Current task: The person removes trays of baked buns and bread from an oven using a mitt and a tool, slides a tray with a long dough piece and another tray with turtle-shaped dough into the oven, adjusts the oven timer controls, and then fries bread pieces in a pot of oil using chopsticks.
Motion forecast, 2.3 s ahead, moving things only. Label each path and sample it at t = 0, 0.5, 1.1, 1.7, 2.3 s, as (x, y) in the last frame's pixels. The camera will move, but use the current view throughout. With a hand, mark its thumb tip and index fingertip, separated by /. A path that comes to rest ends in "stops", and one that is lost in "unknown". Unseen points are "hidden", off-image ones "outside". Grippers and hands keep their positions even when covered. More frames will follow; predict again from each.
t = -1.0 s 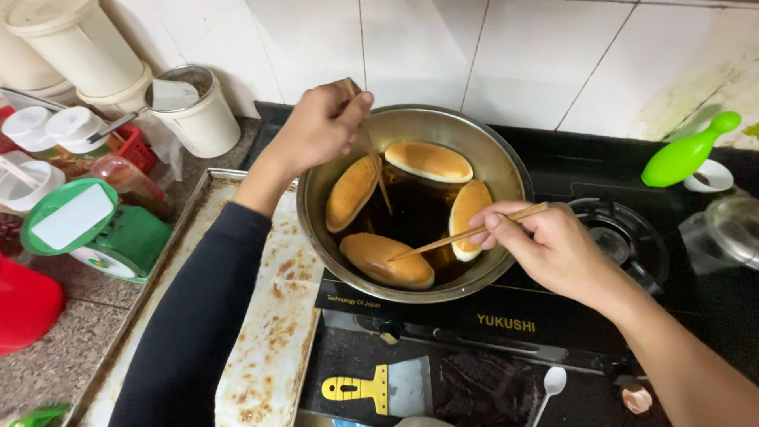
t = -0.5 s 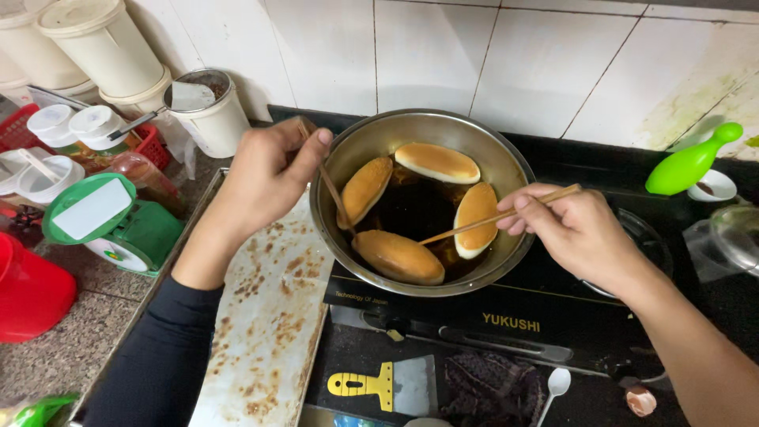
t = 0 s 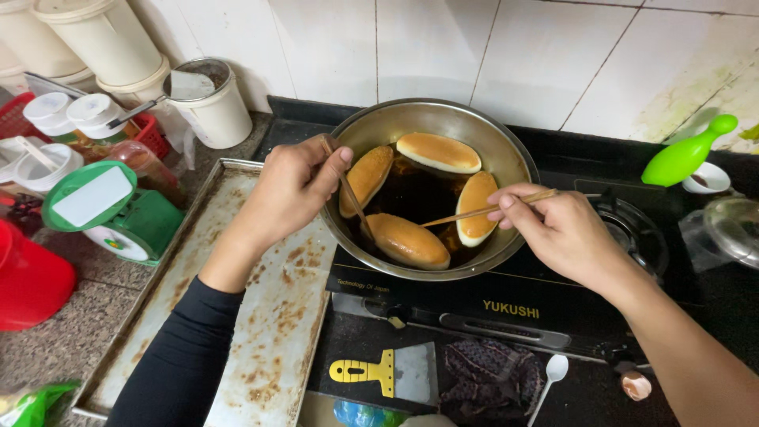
wooden chopstick: (349, 190) (339, 142) (290, 255) (262, 319) (275, 314)
wooden chopstick: (489, 210) (566, 155) (421, 242) (298, 316) (265, 314)
oval golden bread piece: (407, 242) (395, 231) stops
left hand: (349, 152)/(332, 169) (317, 183)/(320, 166) (418, 282)/(420, 261) (264, 387)/(263, 372) (295, 374)/(291, 355)
right hand: (505, 201)/(496, 200) (586, 164)/(569, 152) (548, 211)/(536, 194) (332, 378)/(302, 329) (312, 388)/(272, 341)

